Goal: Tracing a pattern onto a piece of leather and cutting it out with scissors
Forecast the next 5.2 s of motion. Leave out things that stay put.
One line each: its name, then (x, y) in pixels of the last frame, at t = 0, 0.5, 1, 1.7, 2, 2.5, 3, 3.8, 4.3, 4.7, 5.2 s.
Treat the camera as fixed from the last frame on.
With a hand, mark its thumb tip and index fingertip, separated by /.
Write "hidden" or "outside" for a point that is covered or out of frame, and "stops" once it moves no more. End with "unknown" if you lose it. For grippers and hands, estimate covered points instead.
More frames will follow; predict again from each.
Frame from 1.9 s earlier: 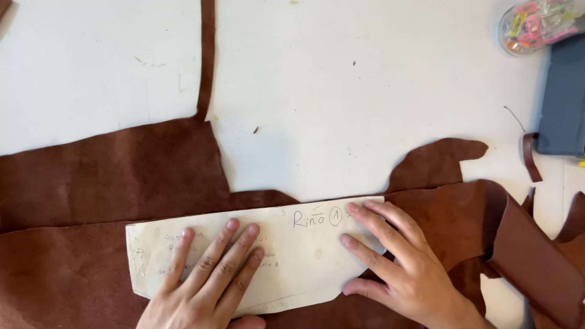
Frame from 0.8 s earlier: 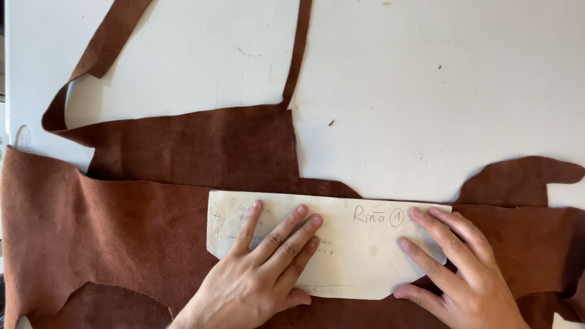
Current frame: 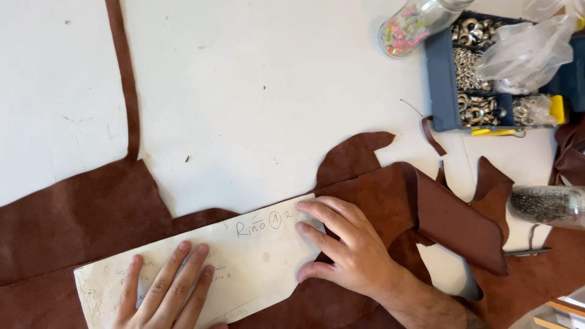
black pen: (528, 252) (528, 252) (528, 252) (528, 252) (541, 255) (564, 262) (385, 274) (366, 191) stops
left hand: (230, 326)/(206, 268) (267, 281)/(237, 278) (316, 252)/(294, 221) (323, 272)/(298, 229) (321, 268)/(297, 227) (313, 260)/(300, 226) (314, 260)/(304, 224) (314, 259)/(310, 230) (314, 255)/(312, 219) stops
right hand: (287, 282)/(303, 229) (300, 284)/(303, 229) (340, 175)/(340, 158) (375, 304)/(395, 309) (532, 278)/(530, 257) (560, 266)/(569, 262) (382, 271)/(376, 256) (344, 192)/(333, 192) (339, 192)/(329, 192) (338, 192)/(328, 191) (340, 192)/(333, 197)

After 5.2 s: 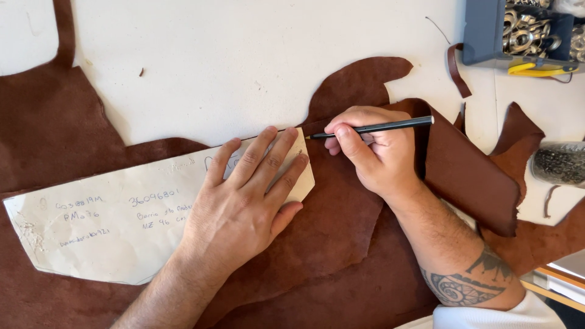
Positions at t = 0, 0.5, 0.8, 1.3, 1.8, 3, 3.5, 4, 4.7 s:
black pen: (370, 129) (369, 133) (370, 138) (372, 144) (372, 159) (343, 160) (347, 159) (341, 171) (362, 187)
left hand: (301, 196)/(301, 157) (303, 195)/(301, 156) (304, 194)/(301, 155) (305, 195)/(301, 159) (306, 194)/(300, 162) (304, 187)/(306, 182) (303, 190)/(304, 184) (315, 189)/(309, 181) (286, 215)/(298, 190)
right hand: (338, 123)/(329, 133) (336, 128)/(327, 137) (334, 137)/(326, 146) (336, 140)/(327, 147) (331, 157)/(329, 167) (312, 167)/(319, 169) (316, 166)/(326, 170) (307, 182)/(318, 182) (337, 167)/(335, 177)

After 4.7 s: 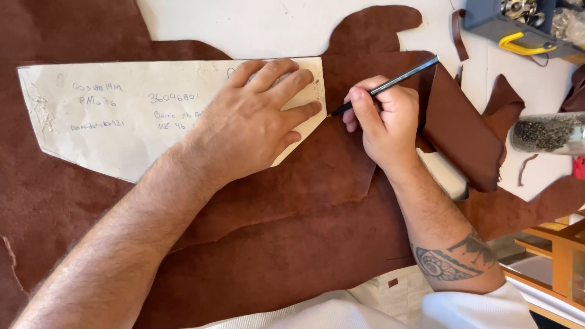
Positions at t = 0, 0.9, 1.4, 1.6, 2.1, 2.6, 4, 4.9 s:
black pen: (384, 87) (356, 120) (355, 121) (349, 124) (319, 151) (317, 164) (218, 174) (149, 166)
left hand: (298, 137)/(315, 110) (298, 135)/(295, 119) (259, 160)/(279, 140) (258, 165)/(274, 148) (261, 163)/(271, 148) (218, 163)/(248, 151) (165, 174)/(147, 159) (91, 132)/(103, 151)
right hand: (355, 86)/(349, 102) (324, 120)/(319, 130) (325, 122)/(324, 131) (319, 124)/(320, 132) (288, 152)/(292, 164) (281, 170)/(284, 168) (179, 186)/(186, 186) (113, 182)/(123, 182)

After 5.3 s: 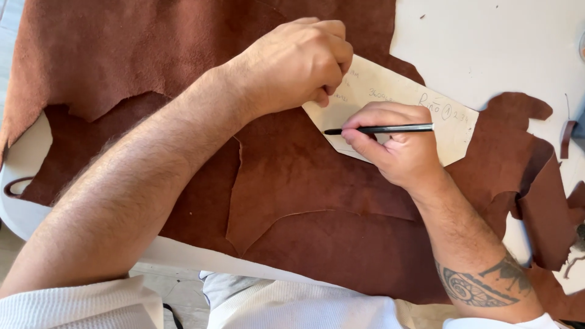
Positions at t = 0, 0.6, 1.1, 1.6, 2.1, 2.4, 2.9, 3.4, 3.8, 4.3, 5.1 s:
black pen: (379, 130) (363, 109) (402, 95) (364, 21) (335, 42) (334, 46) (352, 31) (345, 66) (350, 58) (357, 36) (371, 8)
left hand: (324, 99)/(321, 89) (322, 81)/(321, 86) (314, 81)/(311, 89) (371, 153)/(354, 94) (369, 154)/(343, 91) (370, 156)/(345, 92) (369, 152)/(344, 91) (373, 158)/(354, 96) (369, 154)/(351, 88) (358, 121)/(344, 89) (357, 122)/(348, 89)
right hand: (341, 128)/(348, 134) (324, 104)/(328, 111) (362, 86)/(360, 91) (332, 31)/(323, 42) (311, 50)/(307, 66) (310, 53)/(306, 67) (327, 33)/(322, 52) (314, 72)/(318, 73) (319, 62)/(321, 65) (328, 33)/(329, 44) outside/(345, 12)

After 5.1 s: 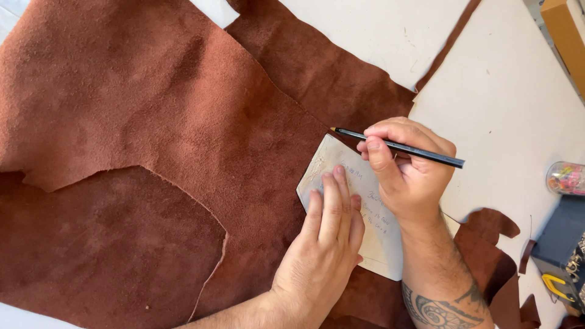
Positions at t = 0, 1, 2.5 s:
cream paper pattern template: (373, 210) (373, 210) (569, 129)
black pen: (398, 146) outside outside
left hand: (355, 233)/(352, 194) (366, 267)/(389, 195) (547, 134)/(550, 151)
right hand: (375, 131)/(370, 137) outside outside

